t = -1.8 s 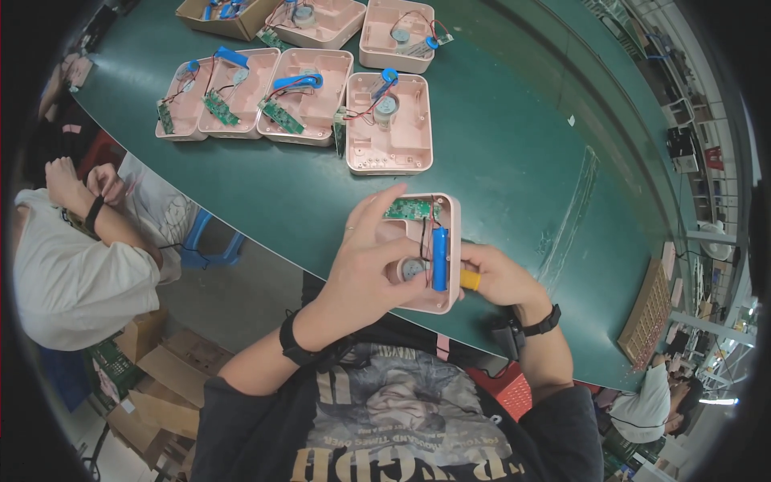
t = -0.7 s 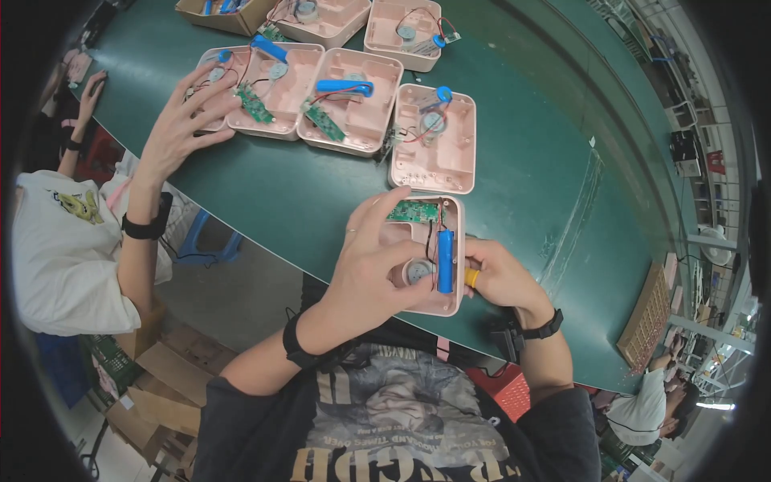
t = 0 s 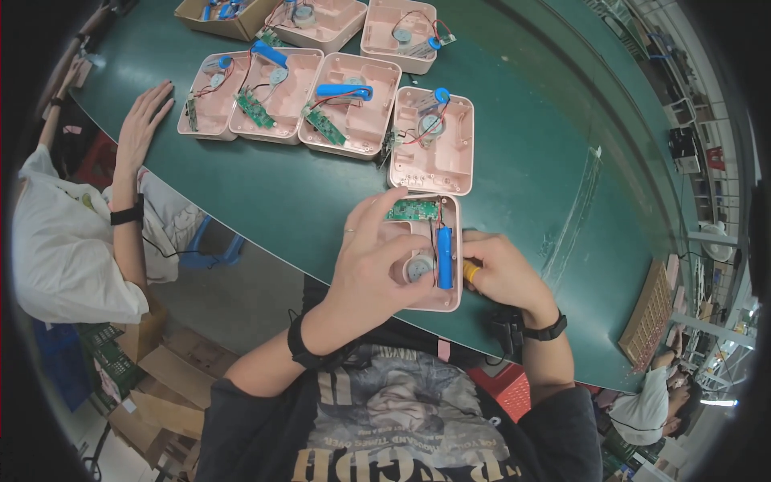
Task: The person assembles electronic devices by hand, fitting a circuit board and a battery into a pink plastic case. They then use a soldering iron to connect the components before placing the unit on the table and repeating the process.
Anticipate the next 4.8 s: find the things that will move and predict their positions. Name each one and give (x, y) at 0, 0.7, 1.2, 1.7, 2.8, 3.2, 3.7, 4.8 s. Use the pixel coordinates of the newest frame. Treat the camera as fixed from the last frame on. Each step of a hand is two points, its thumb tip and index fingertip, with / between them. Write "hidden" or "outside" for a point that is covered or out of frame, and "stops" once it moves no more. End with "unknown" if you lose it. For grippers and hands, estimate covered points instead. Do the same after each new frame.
green circuit board: (412, 211) (405, 215) (398, 218) (395, 223) (411, 230) (399, 223) (404, 221) (405, 218)
left hand: (424, 273)/(423, 249) (397, 259)/(387, 225) (374, 241)/(374, 226) (379, 244)/(378, 213) (384, 249)/(382, 211) (384, 247)/(383, 224) (381, 244)/(384, 228) (373, 240)/(387, 223)
right hand: (464, 267)/(438, 256) (464, 247)/(462, 224) (425, 248)/(423, 230) (427, 245)/(426, 231) (447, 248)/(431, 227) (439, 252)/(424, 224) (433, 245)/(423, 217) (458, 230)/(453, 211)

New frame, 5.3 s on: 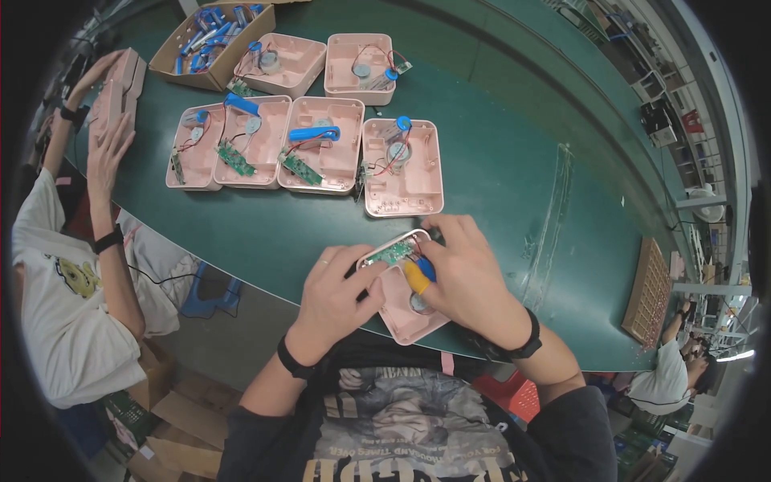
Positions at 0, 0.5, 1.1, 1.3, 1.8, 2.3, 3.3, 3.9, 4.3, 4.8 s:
pink plastic case: (406, 287) (400, 284) (397, 281) (398, 282) (422, 294) (507, 269) (564, 107) (621, 152) stops
pink plastic case: (402, 166) (402, 166) (402, 166) (402, 166) (402, 166) (402, 166) (415, 231) (392, 251) (390, 254) (385, 254)
green circuit board: (390, 254) (401, 259) (404, 254) (401, 255) (388, 260) (475, 202) hidden hidden hidden hidden
green circuit board: (360, 180) (360, 180) (360, 180) (360, 180) (360, 180) (360, 180) (377, 209) (372, 214) (396, 206) (384, 203)
blue cylindrical battery: (400, 127) (400, 127) (400, 127) (400, 127) (400, 127) (400, 127) (446, 212) (428, 242) (457, 192) (453, 186)
left hand: (372, 280)/(380, 262) (383, 288)/(391, 266) (388, 286)/(391, 264) (386, 287)/(390, 263) (378, 280)/(381, 253) (378, 227)/(375, 197) (365, 233)/(362, 223) (338, 233)/(348, 193) (358, 231)/(369, 194) (363, 211)/(365, 186)
right hand: (419, 266)/(421, 241) (423, 269)/(425, 246) (425, 261)/(423, 237) (436, 272)/(435, 244) (457, 282)/(456, 268) (521, 249)/(516, 248) (571, 120)/(569, 122) (424, 252)/(416, 225) (436, 192)/(423, 179) (439, 187)/(435, 163)

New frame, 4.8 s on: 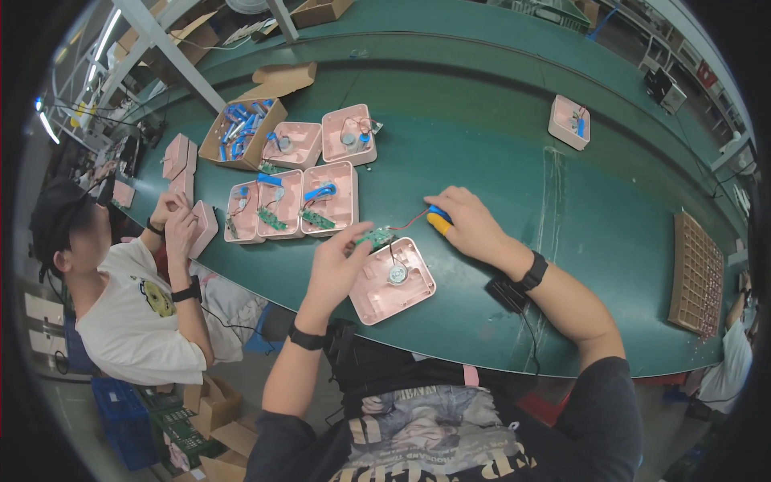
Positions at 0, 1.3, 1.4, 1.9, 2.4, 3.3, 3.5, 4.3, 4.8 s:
pink plastic case: (392, 281) (424, 303) (420, 301) (421, 309) (424, 311) (422, 310) (421, 310) (409, 291) (393, 283)
green circuit board: (373, 237) (388, 253) (387, 251) (382, 279) (392, 277) (394, 276) (393, 278) (384, 264) (376, 260)
blue cylindrical battery: (438, 214) (432, 230) (433, 229) (437, 226) (437, 226) (437, 226) (437, 226) (434, 233) (434, 236)
left hand: (368, 247)/(369, 228) (391, 302)/(387, 261) (392, 298)/(388, 261) (396, 296)/(391, 265) (398, 297)/(394, 288) (395, 296)/(391, 288) (392, 293)/(389, 288) (381, 284)/(378, 280) (372, 278)/(369, 277)
right hand: (432, 219)/(426, 200) (426, 256)/(420, 244) (425, 259)/(418, 247) (423, 281)/(415, 270) (426, 284)/(421, 276) (426, 283)/(422, 272) (427, 283)/(423, 274) (439, 237)/(437, 228) (421, 292)/(422, 283)

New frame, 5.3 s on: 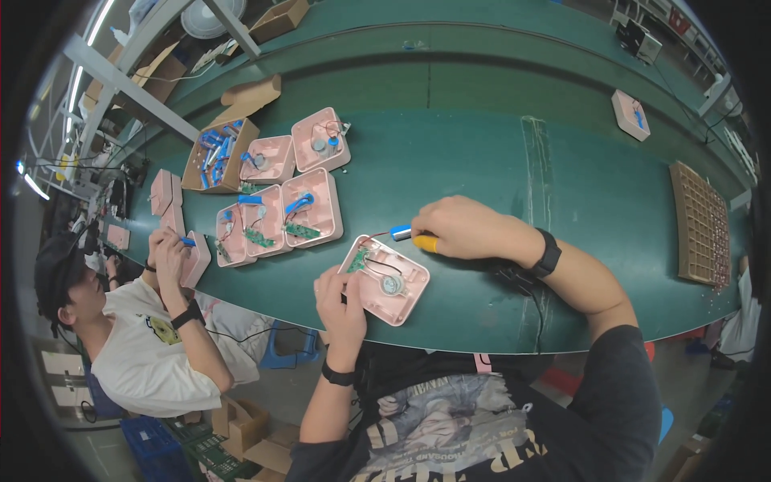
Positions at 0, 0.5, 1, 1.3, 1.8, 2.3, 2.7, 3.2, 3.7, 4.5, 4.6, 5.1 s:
pink plastic case: (384, 280) (384, 276) (388, 274) (397, 277) (398, 280) (396, 279) (408, 288) (407, 289) (407, 288) (368, 273) (360, 272) (331, 279)
green circuit board: (357, 261) (359, 259) (359, 257) (367, 261) (368, 264) (366, 263) (377, 268) (380, 267) (380, 269) (333, 248) (324, 250) (301, 254)
blue cylindrical battery: (406, 231) (411, 230) (404, 231) (410, 231) (408, 232) (411, 243) (404, 258) (405, 267) (414, 271) (375, 254) (370, 252) (331, 258)
left hand: (354, 277)/(353, 280) (358, 275)/(357, 278) (360, 278)/(357, 280) (366, 278)/(361, 281) (369, 279)/(365, 281) (369, 281)/(365, 283) (376, 286)/(371, 286) (376, 286)/(372, 286) (380, 286)/(376, 283) (331, 277)/(325, 274) (326, 275)/(318, 273) (296, 280)/(295, 279)
right hand: (423, 244)/(418, 242) (413, 278)/(410, 273) (415, 241)/(406, 229) (424, 238)/(405, 219) (408, 246)/(390, 234) (409, 253)/(400, 233) (410, 267)/(393, 249) (418, 270)/(402, 258) (444, 286)/(437, 276) (399, 263)/(375, 254) (400, 272)/(378, 268) (392, 282)/(374, 280)

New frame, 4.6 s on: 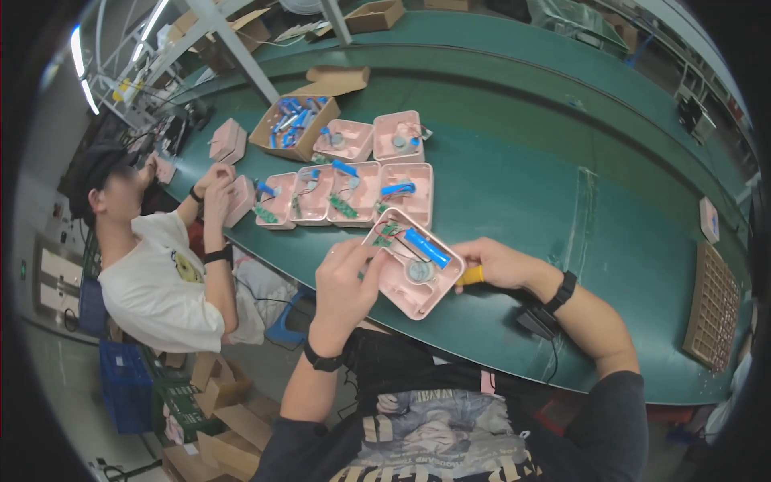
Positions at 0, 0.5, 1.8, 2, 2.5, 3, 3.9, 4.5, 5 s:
pink plastic case: (412, 263) (400, 261) (397, 267) (383, 266) (384, 278) (375, 270) (384, 282) (493, 150) (573, 127)
pink plastic case: (405, 190) (405, 190) (405, 190) (405, 190) (405, 190) (405, 190) (405, 190) (405, 190) (421, 226)
green circuit board: (385, 234) (360, 232) (398, 239) (397, 238) (407, 244) (392, 236) (404, 242) (491, 120) hidden
blue cylindrical battery: (426, 247) (407, 242) (403, 249) (395, 248) (395, 259) (381, 251) (398, 274) (510, 145) (584, 127)
green circuit board: (390, 211) (390, 211) (390, 211) (390, 211) (390, 211) (390, 211) (390, 211) (390, 211) (395, 236)
blue cylindrical battery: (398, 189) (398, 189) (398, 189) (398, 189) (398, 189) (398, 189) (398, 189) (398, 189) (414, 218)
left hand: (380, 257)/(374, 253) (348, 255)/(348, 254) (388, 258)/(385, 256) (391, 254)/(390, 254) (398, 260)/(396, 257) (386, 258)/(386, 255) (392, 263)/(391, 256) (403, 254)/(393, 224) (413, 274)/(399, 247)
right hand: (447, 272)/(428, 264) (434, 281)/(419, 275) (446, 274)/(442, 263) (449, 272)/(448, 268) (455, 270)/(447, 264) (463, 269)/(452, 256) (447, 268)/(426, 247) (541, 154)/(529, 165) (589, 130)/(581, 136)

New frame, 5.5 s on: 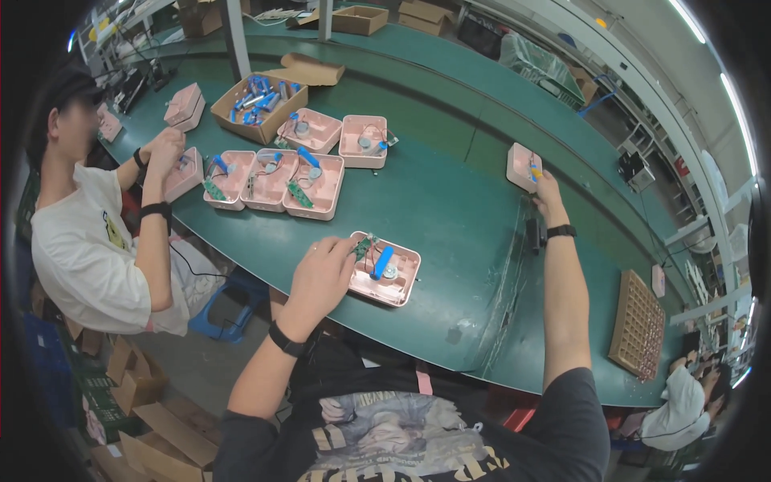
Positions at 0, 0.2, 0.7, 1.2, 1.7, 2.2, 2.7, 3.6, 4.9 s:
pink plastic case: (382, 269) (379, 269) (375, 271) (374, 280) (390, 289) (393, 298) (390, 301) (379, 292) (376, 287)
green circuit board: (361, 248) (362, 245) (367, 242) (375, 251) (387, 239) (368, 276) (368, 278) (359, 267) (354, 262)
blue cylindrical battery: (382, 263) (380, 263) (425, 239) (402, 242) (407, 235) (412, 227) (412, 227) (415, 244) (414, 249)
left hand: (355, 260)/(354, 242) (359, 254)/(361, 239) (361, 251)/(354, 252) (369, 253)/(364, 253) (371, 292)/(360, 256) (378, 290)/(375, 260) (375, 292)/(369, 282) (366, 286)/(356, 282) (357, 280)/(347, 281)
right hand: (534, 169)/(536, 168) (482, 198)/(483, 179) (408, 245)/(402, 231) (391, 265)/(380, 252) (409, 254)/(406, 244) (399, 282)/(389, 269) (402, 283)/(395, 275) (433, 259)/(422, 235) (406, 257)/(407, 245)

